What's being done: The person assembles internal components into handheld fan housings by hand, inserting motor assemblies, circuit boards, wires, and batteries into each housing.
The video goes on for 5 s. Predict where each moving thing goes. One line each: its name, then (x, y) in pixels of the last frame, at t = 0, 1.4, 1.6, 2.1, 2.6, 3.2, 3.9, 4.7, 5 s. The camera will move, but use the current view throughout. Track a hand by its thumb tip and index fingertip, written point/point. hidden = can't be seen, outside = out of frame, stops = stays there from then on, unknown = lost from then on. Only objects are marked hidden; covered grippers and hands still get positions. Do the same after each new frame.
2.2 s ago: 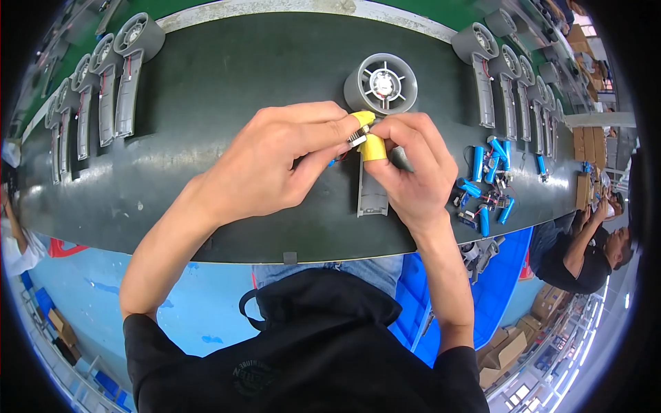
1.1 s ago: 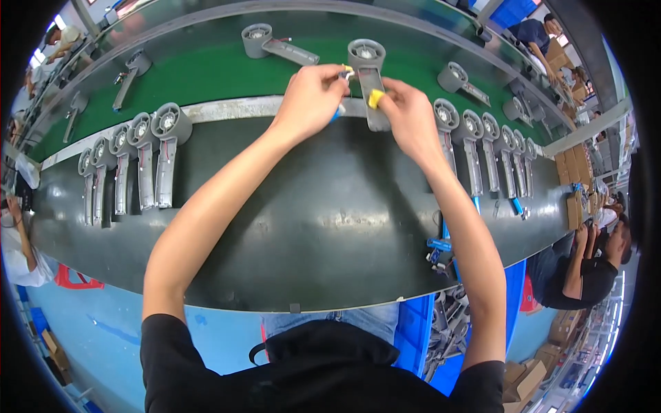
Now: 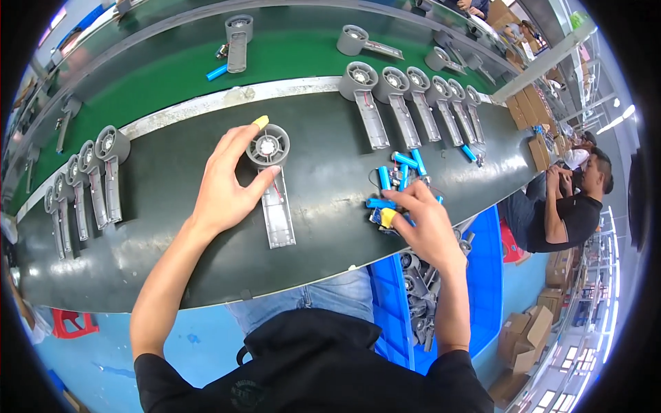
blue battery with circuit board: (381, 204) hidden (211, 205) (238, 184) (258, 187) (261, 189) (260, 200) (252, 199) (247, 207)
left hand: (271, 171)/(261, 124) (279, 210)/(270, 200) (283, 207)/(273, 202) (252, 191)/(252, 175) (262, 195)/(257, 171) (262, 200)/(263, 177) (258, 207)/(268, 185) (249, 186)/(256, 179) (249, 187)/(258, 183)
right hand: (397, 214)/(389, 193) (321, 185)/(309, 169) (311, 188)/(297, 171) (277, 189)/(270, 177) (282, 186)/(276, 173) (284, 190)/(282, 174) (283, 200)/(279, 183) (273, 194)/(273, 186) (272, 196)/(270, 185)

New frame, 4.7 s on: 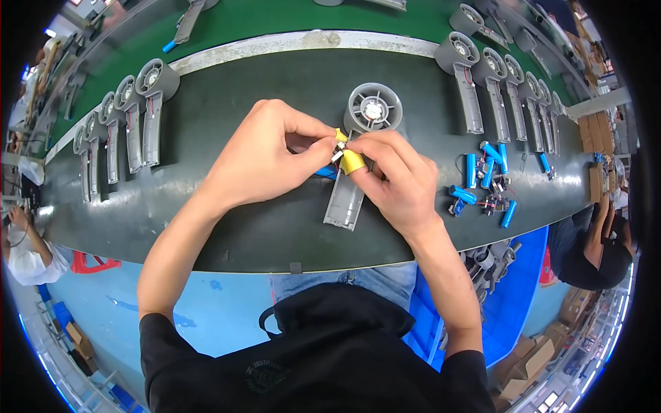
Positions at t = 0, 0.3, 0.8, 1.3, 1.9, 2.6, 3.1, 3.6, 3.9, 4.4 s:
gray fan housing: (360, 148) (361, 147) (365, 146) (369, 144) (375, 141) (376, 121) outside outside stops
blue battery with circuit board: (332, 161) (323, 169) (321, 165) (327, 166) (334, 167) (343, 133) outside outside stops
gray fan housing: (372, 2) (372, 2) (372, 2) (372, 2) (372, 2) (372, 2) (372, 2) outside (292, 52) (367, 164)
blue battery with circuit board: hidden hidden hidden hidden hidden hidden hidden hidden (462, 193) (481, 192)
left hand: (328, 143)/(337, 136) (327, 144)/(336, 142) (332, 143)/(336, 144) (332, 140)/(336, 144) (340, 138)/(344, 139) (345, 128)/(350, 105) outside outside (283, 45)/(277, 4) (369, 150)/(378, 103)
right hand: (352, 158)/(356, 149) (351, 160)/(352, 147) (359, 159)/(358, 148) (358, 160)/(358, 146) (362, 154)/(361, 140) (381, 162)/(379, 154) (335, 3)/(337, 11) (384, 4)/(382, 5) (488, 145)/(481, 131) (495, 194)/(496, 186)

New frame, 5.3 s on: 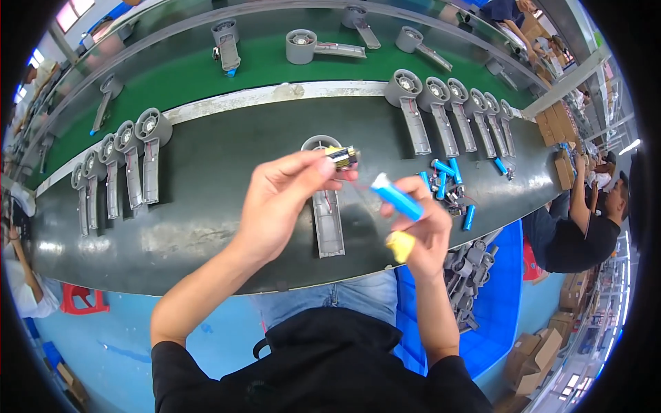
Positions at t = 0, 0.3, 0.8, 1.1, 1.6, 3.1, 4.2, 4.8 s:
blue battery with circuit board: (377, 186) (283, 185) (292, 178) (292, 187) (293, 201) (311, 195) (313, 199) (315, 198)
left hand: (331, 165)/(349, 160) (281, 158)/(298, 166) (287, 174)/(297, 170) (313, 210)/(313, 199) (311, 199)/(311, 194) (301, 207)/(304, 191) (302, 209)/(309, 192) (304, 210)/(313, 197)
right hand: (404, 236)/(402, 221) (350, 211)/(347, 198) (336, 196)/(337, 192) (337, 186)/(335, 195) (337, 199)/(331, 186) (326, 201)/(327, 187) (332, 201)/(331, 190) (332, 202)/(333, 192)

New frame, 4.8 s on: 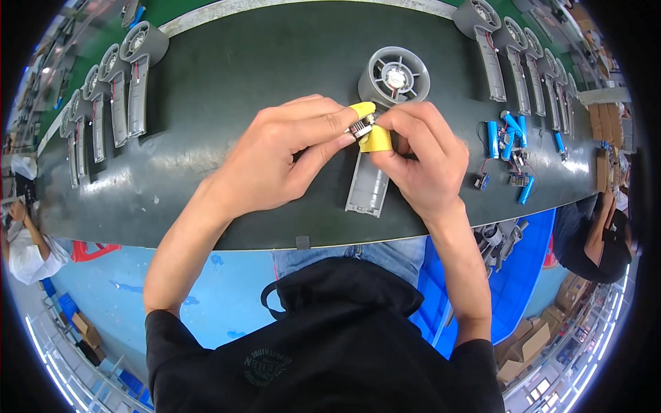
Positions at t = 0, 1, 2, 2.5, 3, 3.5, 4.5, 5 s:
gray fan housing: (382, 122) (384, 127) (388, 119) (388, 116) (389, 110) (396, 111) outside outside
blue battery with circuit board: (360, 128) (358, 136) (352, 123) (330, 128) (364, 134) (365, 141) outside outside
gray fan housing: outside outside outside outside outside outside outside (114, 27)
left hand: (342, 143)/(356, 126) (339, 143)/(354, 124) (342, 124)/(355, 103) (341, 126)/(356, 101) (361, 116)/(362, 111) (369, 126)/(364, 115) outside outside/(114, 13)
right hand: (380, 136)/(385, 122) (379, 139)/(386, 124) (411, 144)/(419, 122) (382, 157)/(387, 143) (383, 154)/(389, 137) (386, 154)/(390, 140) outside outside

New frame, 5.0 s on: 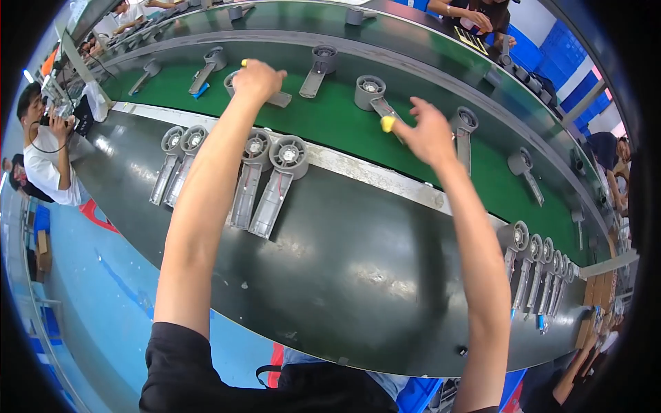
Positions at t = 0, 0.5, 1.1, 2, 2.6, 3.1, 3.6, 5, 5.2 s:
blue battery with circuit board: (439, 167) (433, 151) stops
gray fan housing: (253, 91) (285, 48) (333, 128) (376, 214) (367, 216) stops
gray fan housing: (319, 69) (319, 69) (345, 137) (318, 192) stops
gray fan housing: (378, 102) (419, 133) (487, 249) (498, 261) stops
gray fan housing: (526, 171) (526, 171) (526, 171) (504, 180) (425, 299) stops
blue battery with circuit board: (478, 330) (478, 330) (478, 330) (478, 330) (484, 330) (491, 347) (451, 324) (416, 293) (405, 311)
left hand: (284, 75)/(254, 70) (307, 63)/(283, 61) (331, 159)/(311, 131) (378, 226)/(371, 192) (448, 297)/(461, 258) (452, 296)/(465, 269) (457, 322)/(474, 310) (417, 304)/(426, 290) (411, 305)/(424, 291)
right hand: (402, 119)/(416, 101) (413, 160)/(427, 154) (478, 273)/(498, 263) (497, 207)/(516, 197) (482, 340)/(489, 337) (499, 357)/(507, 340) (484, 334)/(496, 315) (431, 309)/(440, 301) (429, 309)/(437, 301)

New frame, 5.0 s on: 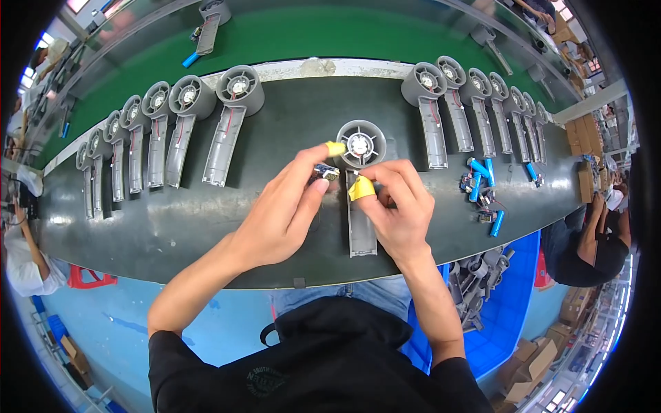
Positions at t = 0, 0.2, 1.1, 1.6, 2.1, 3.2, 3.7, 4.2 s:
gray fan housing: (362, 181) (362, 181) (362, 181) (362, 181) (362, 181) (329, 31) (310, 2) (310, 2)
blue battery with circuit board: (326, 173) (329, 202) (334, 203) (334, 204) (335, 205) (300, 38) (287, 12) (287, 12)
gray fan housing: (489, 43) (489, 43) (489, 43) (489, 43) (489, 43) (489, 43) (440, 22) (432, 56)
left hand: (330, 185)/(334, 165) (328, 190)/(335, 167) (329, 202)/(345, 177) (326, 201)/(343, 180) (323, 202)/(343, 183) (297, 8)/(308, 13) outside (375, 65)/(331, 14)
right hand: (364, 188)/(366, 174) (359, 189)/(361, 174) (356, 191)/(360, 176) (354, 190)/(363, 176) (357, 192)/(361, 182) (340, 43)/(347, 29) (435, 35)/(457, 26) (388, 122)/(402, 88)

